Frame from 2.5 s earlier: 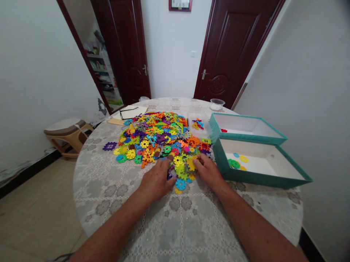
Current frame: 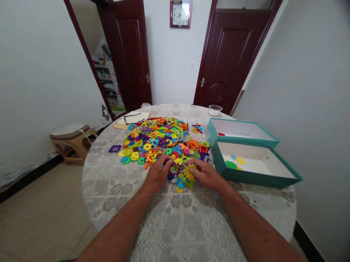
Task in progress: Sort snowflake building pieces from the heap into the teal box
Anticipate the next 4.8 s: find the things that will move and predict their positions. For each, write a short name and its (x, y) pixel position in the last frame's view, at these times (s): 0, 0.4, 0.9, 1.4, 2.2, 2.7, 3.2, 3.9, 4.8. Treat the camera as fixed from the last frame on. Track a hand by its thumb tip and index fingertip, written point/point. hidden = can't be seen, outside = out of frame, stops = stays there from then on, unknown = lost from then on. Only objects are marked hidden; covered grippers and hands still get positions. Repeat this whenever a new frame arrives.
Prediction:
yellow square piece: hidden (184, 175) (224, 148) (234, 126) hidden hidden hidden hidden hidden
lime green square pieces: hidden hidden (189, 179) (189, 179) (178, 170) (176, 166) (175, 164) (169, 160) (180, 170)
left hand: (172, 160)/(174, 163) (179, 165)/(179, 169) (185, 189)/(189, 174) (184, 183)/(188, 174) (170, 171)/(180, 164) (167, 168)/(174, 157) (168, 167)/(175, 158) (169, 162)/(169, 156) (177, 175)/(179, 172)

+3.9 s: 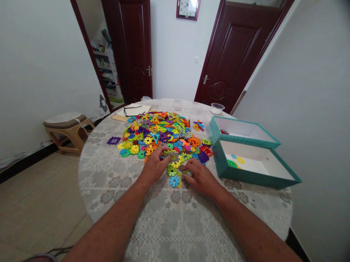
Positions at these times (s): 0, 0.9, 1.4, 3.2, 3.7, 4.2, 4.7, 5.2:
lime green square pieces: (170, 155) (181, 166) (178, 163) hidden (227, 129) (226, 132) stops
left hand: (170, 157)/(171, 152) (178, 171)/(180, 168) (176, 169)/(180, 162) (176, 165)/(180, 157) (173, 185)/(177, 165) (170, 170)/(175, 163) (174, 176)/(176, 163) (176, 177)/(176, 165)
right hand: (184, 174)/(182, 170) (191, 162)/(188, 166) (195, 172)/(196, 167) unknown

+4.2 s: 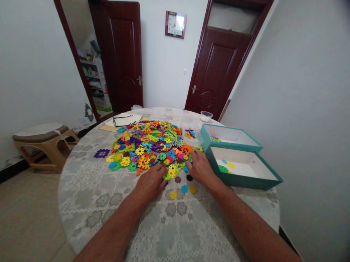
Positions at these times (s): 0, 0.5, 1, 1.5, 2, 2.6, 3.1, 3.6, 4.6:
red square piece: hidden hidden hidden (187, 184) (187, 184) (188, 185) (187, 168) (175, 172) (174, 174)
left hand: (165, 181)/(169, 173) (169, 187)/(171, 173) (171, 188)/(171, 175) (173, 185)/(172, 180) (170, 180)/(170, 176) (170, 180)/(171, 175) stops
right hand: (189, 161)/(190, 152) (183, 166)/(186, 160) (179, 189)/(175, 182) (194, 176)/(188, 170) (190, 171)/(187, 171) (186, 189)/(184, 181) (191, 173)/(191, 178) (187, 182)/(182, 178) (187, 177)/(185, 176)

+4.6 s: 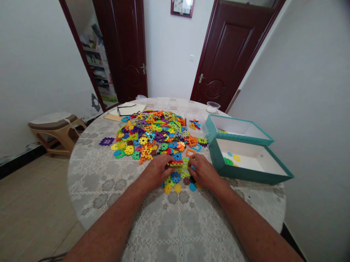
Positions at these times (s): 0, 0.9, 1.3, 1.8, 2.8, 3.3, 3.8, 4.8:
red square piece: (176, 164) (179, 166) (178, 166) (189, 161) (223, 131) hidden hidden hidden
purple square piece: hidden hidden (207, 173) (207, 173) (207, 173) (201, 173) (193, 179) (173, 170)
left hand: (174, 168)/(175, 165) (175, 171)/(179, 160) (173, 169)/(178, 162) (171, 165)/(174, 159) (173, 179)/(178, 174) (170, 165)/(170, 167) (169, 163)/(170, 161) (169, 168)/(173, 169)
right hand: (189, 167)/(188, 167) (191, 161)/(190, 163) (180, 171)/(178, 164) (192, 166)/(188, 160) (210, 144)/(206, 140) (207, 175)/(201, 173) (194, 172)/(193, 174) (193, 160)/(194, 157)

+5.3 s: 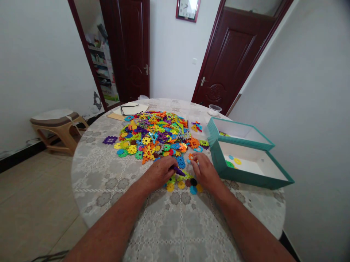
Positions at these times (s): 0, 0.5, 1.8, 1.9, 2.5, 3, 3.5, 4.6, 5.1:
purple square piece: (179, 172) (178, 167) (176, 164) (176, 164) (187, 168) (232, 126) (223, 134) hidden hidden
orange square frame piece: (193, 157) (182, 164) (177, 160) (177, 160) hidden hidden hidden hidden hidden
lime green triangle piece: (186, 176) (186, 176) (204, 128) (205, 125) hidden hidden hidden hidden hidden
purple square frame piece: (110, 140) (110, 140) (110, 140) (110, 140) (110, 140) (110, 140) (110, 140) (111, 142) (121, 146)
left hand: (173, 170)/(178, 169) (173, 167)/(177, 166) (170, 165)/(173, 165) (170, 165)/(173, 165) (180, 171)/(178, 171) (163, 151)/(164, 151) (141, 145)/(140, 139) (117, 145)/(108, 138) (137, 156)/(131, 151)
right hand: (193, 163)/(191, 162) (189, 168)/(184, 166) (209, 133)/(206, 127) (210, 128)/(207, 120) (193, 166)/(190, 167) (234, 128)/(233, 125) (227, 131)/(227, 130) (182, 177)/(178, 171) (181, 176)/(181, 165)

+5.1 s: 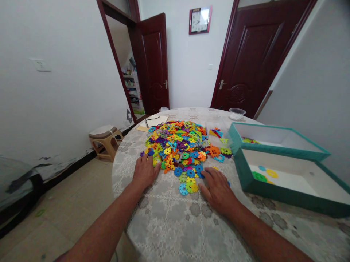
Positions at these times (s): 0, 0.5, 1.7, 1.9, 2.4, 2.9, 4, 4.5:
blue round snowflake piece: hidden (198, 176) (198, 176) (198, 179) (195, 176) (194, 176) (198, 186) (198, 179)
left hand: (159, 163)/(154, 158) (186, 175)/(180, 169) (184, 160)/(185, 161) (183, 161)/(185, 159) (193, 176)/(195, 174) (192, 179)/(193, 178) (195, 186)/(196, 186) (195, 180)/(197, 179)
right hand: (201, 185)/(201, 173) (203, 179)/(202, 171) (209, 173)/(209, 179) (203, 178)/(205, 185) (202, 184)/(201, 180) (206, 186)/(206, 186) (227, 187)/(223, 183) (232, 187)/(226, 187)

